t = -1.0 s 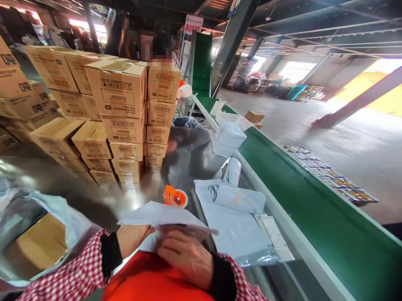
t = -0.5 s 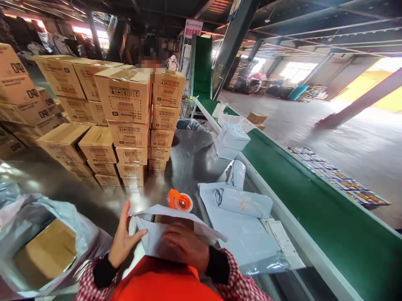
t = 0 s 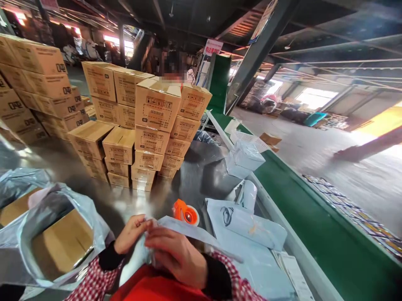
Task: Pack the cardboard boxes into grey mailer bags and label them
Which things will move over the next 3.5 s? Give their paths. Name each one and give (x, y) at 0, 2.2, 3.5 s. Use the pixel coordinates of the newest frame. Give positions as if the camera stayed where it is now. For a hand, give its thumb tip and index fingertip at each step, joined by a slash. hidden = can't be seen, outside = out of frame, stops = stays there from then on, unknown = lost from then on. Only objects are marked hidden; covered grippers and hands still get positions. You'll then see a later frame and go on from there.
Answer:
grey mailer bag with cardboard box: (179, 242) (175, 246) (188, 246)
left hand: (152, 221)/(154, 230) (153, 228)/(155, 232) (187, 276)/(197, 251)
right hand: (157, 250)/(143, 245) (155, 214)/(153, 221) (222, 241)/(217, 226)

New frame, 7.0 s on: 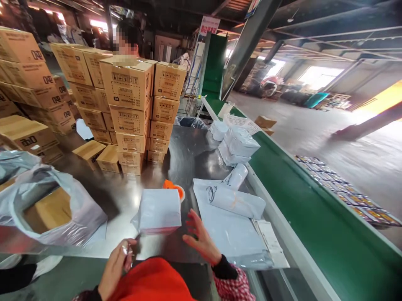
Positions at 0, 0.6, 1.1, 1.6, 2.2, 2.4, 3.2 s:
grey mailer bag with cardboard box: (160, 211) (163, 189) (163, 184) stops
grey mailer bag with cardboard box: (55, 207) (55, 207) (53, 206) (140, 229) (151, 246) (148, 242) (151, 231)
left hand: (131, 241)/(140, 243) (128, 228)/(134, 228) unknown
right hand: (189, 233)/(188, 212) (169, 211)/(167, 213) (62, 222)/(86, 193) (160, 218)/(163, 207) (195, 219)/(194, 216) (197, 219)/(194, 217) (112, 215)/(114, 212)

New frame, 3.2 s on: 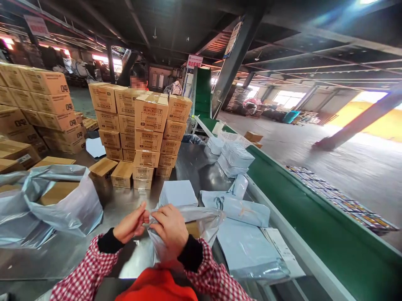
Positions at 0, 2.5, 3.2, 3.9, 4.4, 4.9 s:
right hand: (148, 223)/(148, 220) (196, 254)/(185, 242) (195, 254)/(184, 243) (219, 239)/(210, 221) (219, 249)/(210, 248) (233, 235)/(224, 229)

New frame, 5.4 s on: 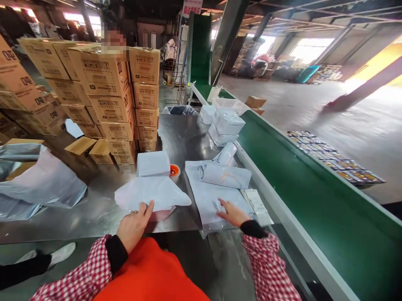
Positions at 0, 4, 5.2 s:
grey mailer bag with cardboard box: (152, 196) (123, 163) (123, 163)
grey mailer bag with cardboard box: (41, 177) (87, 213) (130, 193)
left hand: (134, 218)/(152, 203) (36, 198)/(45, 204) (103, 183)/(106, 187)
right hand: (214, 207)/(211, 200) (104, 201)/(109, 202) unknown

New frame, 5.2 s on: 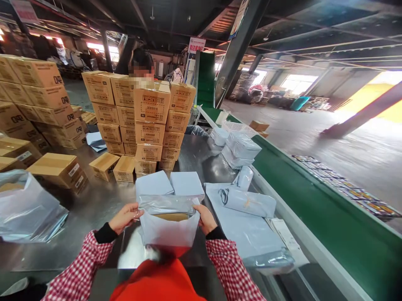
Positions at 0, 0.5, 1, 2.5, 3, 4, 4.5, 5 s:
grey mailer bag with cardboard box: (170, 222) (169, 217) (165, 218) (166, 221) (168, 220) (166, 215) (169, 218) (173, 218)
left hand: (147, 211)/(145, 215) (139, 211)/(140, 215) (137, 204)/(138, 213) (138, 206)/(146, 206) (139, 200)/(139, 209) (135, 223)/(145, 222) (169, 236)/(178, 230) (172, 237)/(180, 233)

